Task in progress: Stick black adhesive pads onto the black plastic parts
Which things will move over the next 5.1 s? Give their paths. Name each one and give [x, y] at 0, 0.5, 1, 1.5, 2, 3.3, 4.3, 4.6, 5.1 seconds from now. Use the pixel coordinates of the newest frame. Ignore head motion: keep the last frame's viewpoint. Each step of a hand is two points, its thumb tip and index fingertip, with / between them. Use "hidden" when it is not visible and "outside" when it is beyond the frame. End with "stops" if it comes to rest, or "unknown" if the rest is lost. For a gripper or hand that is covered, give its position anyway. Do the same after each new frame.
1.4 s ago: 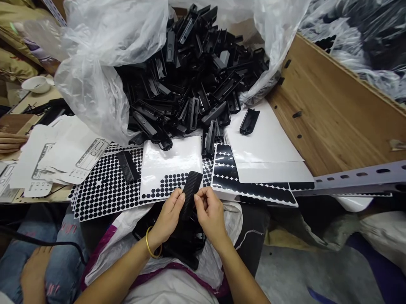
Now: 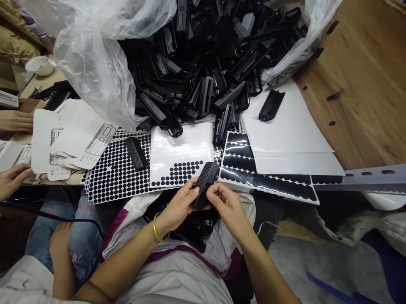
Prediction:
black slotted plastic part: [136, 153] [136, 153] [136, 153] [136, 148] [139, 152] [200, 188] [205, 199] [204, 199] [202, 206]
left hand: [202, 188]/[206, 180] [207, 195]/[207, 177] [204, 201]/[205, 178] [145, 158]/[130, 143] [144, 159]/[139, 158] [199, 185]/[202, 184] [205, 193]/[209, 182] [205, 195]/[210, 183] [210, 191]/[211, 184]
right hand: [207, 191]/[208, 197] [205, 189]/[206, 195] [208, 191]/[208, 186] [200, 181]/[197, 181] [191, 178]/[190, 179] [231, 188]/[229, 190] [222, 181]/[224, 187] [220, 180]/[222, 187] [214, 182]/[216, 188]

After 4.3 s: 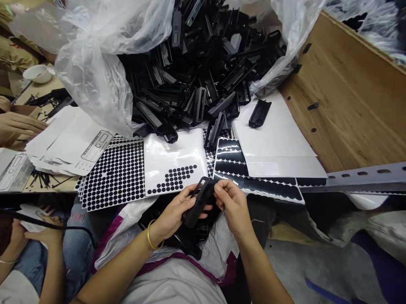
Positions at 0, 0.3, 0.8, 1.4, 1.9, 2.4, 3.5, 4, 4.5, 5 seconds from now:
black ribbed plastic part: [164, 127] [164, 127] [164, 127] [164, 127] [162, 126] [184, 167] [198, 188] [201, 188] stops
left hand: [199, 197]/[203, 186] [199, 198]/[203, 187] [203, 195]/[205, 188] [201, 202]/[202, 195] [176, 127]/[167, 130] [181, 166]/[184, 170] [194, 185]/[198, 186] [198, 188]/[201, 188] [197, 192]/[203, 188] [198, 192]/[204, 188]
right hand: [214, 184]/[217, 191] [213, 184]/[215, 190] [208, 186]/[209, 192] [211, 187]/[216, 182] [196, 185]/[192, 186] [194, 180]/[195, 184] [247, 194]/[244, 194] [231, 200]/[226, 206] [206, 193]/[208, 201] [205, 193]/[206, 201]

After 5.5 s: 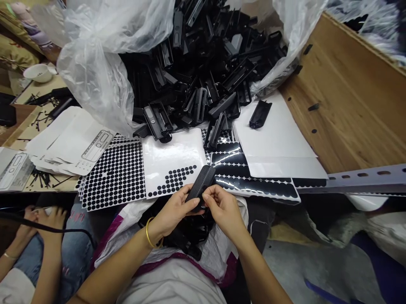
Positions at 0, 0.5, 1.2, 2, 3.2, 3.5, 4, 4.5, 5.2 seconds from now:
black ribbed plastic part: [200, 187] [199, 185] [197, 184] [193, 248] stops
black ribbed plastic part: hidden hidden hidden [157, 124] [193, 189] [193, 193] [198, 194] stops
left hand: [201, 197]/[204, 188] [201, 198]/[204, 180] [199, 198]/[202, 182] [169, 140]/[167, 137] [193, 187]/[194, 191] [192, 188]/[195, 191] [199, 191]/[202, 193] [198, 194]/[202, 190] [197, 194]/[201, 184]
right hand: [204, 193]/[204, 200] [201, 190]/[200, 194] [201, 191]/[203, 188] [185, 184]/[182, 185] [200, 189]/[199, 194] [243, 195]/[241, 195] [229, 204]/[226, 210] [202, 198]/[205, 205] [198, 197]/[200, 202]

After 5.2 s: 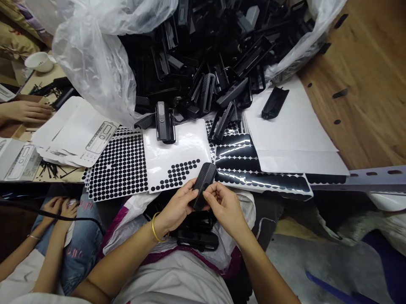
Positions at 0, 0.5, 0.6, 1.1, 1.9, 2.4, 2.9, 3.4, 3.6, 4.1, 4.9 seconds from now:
black ribbed plastic part: [203, 186] [201, 184] [200, 183] [196, 214] hidden hidden hidden hidden hidden hidden hidden
black slotted plastic part: [162, 122] [162, 122] [162, 122] [161, 121] [196, 173] [200, 186] [199, 186] [199, 186] [201, 189] [203, 195] [203, 205]
left hand: [203, 189]/[207, 179] [205, 199]/[203, 172] [203, 200]/[201, 173] [170, 132]/[158, 114] [194, 165]/[194, 172] [199, 176]/[200, 174] [199, 177]/[199, 176] [199, 177]/[199, 176] [203, 180]/[202, 181] [207, 182]/[208, 185] [209, 192]/[212, 182]
right hand: [203, 191]/[205, 197] [202, 192]/[204, 197] [206, 192]/[208, 192] [196, 172]/[193, 169] [209, 177]/[210, 181] [207, 184]/[205, 189] [206, 182]/[206, 188] [205, 183]/[204, 188] [217, 186]/[215, 188] [261, 194]/[255, 198] [220, 185]/[223, 192]

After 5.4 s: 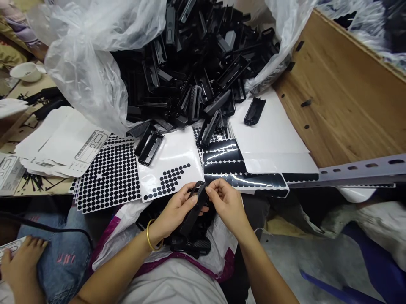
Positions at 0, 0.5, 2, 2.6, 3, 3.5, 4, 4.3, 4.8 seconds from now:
black slotted plastic part: [151, 149] [151, 149] [179, 181] [191, 191] [194, 196] [194, 200] [191, 206] stops
left hand: [200, 196]/[202, 186] [200, 197]/[197, 190] [179, 174]/[185, 173] [194, 185]/[195, 181] [193, 186]/[200, 189] [196, 188]/[199, 184] [197, 193]/[200, 187] [196, 192]/[199, 188] [202, 196]/[200, 190]
right hand: [207, 186]/[210, 194] [202, 189]/[203, 195] [193, 176]/[193, 181] [197, 188]/[196, 193] [255, 190]/[251, 189] [224, 196]/[222, 202] [207, 186]/[209, 194] [207, 186]/[208, 193] [202, 187]/[203, 193]

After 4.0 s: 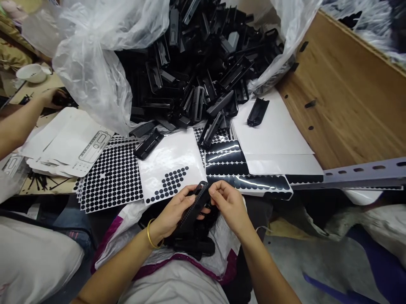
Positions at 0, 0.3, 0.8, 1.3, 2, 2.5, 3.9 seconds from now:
black ribbed plastic part: [148, 144] [148, 144] [148, 144] [148, 144] [145, 142] [180, 178] [196, 192]
left hand: [200, 193]/[202, 188] [200, 193]/[202, 188] [205, 197]/[203, 191] [200, 199]/[200, 192] [156, 152]/[156, 150] [178, 169]/[180, 175] [198, 191]/[200, 186]
right hand: [210, 187]/[212, 195] [210, 186]/[211, 194] [205, 188]/[206, 194] [206, 189]/[207, 182] [189, 170]/[189, 171] [200, 182]/[199, 186] [267, 193]/[262, 193]

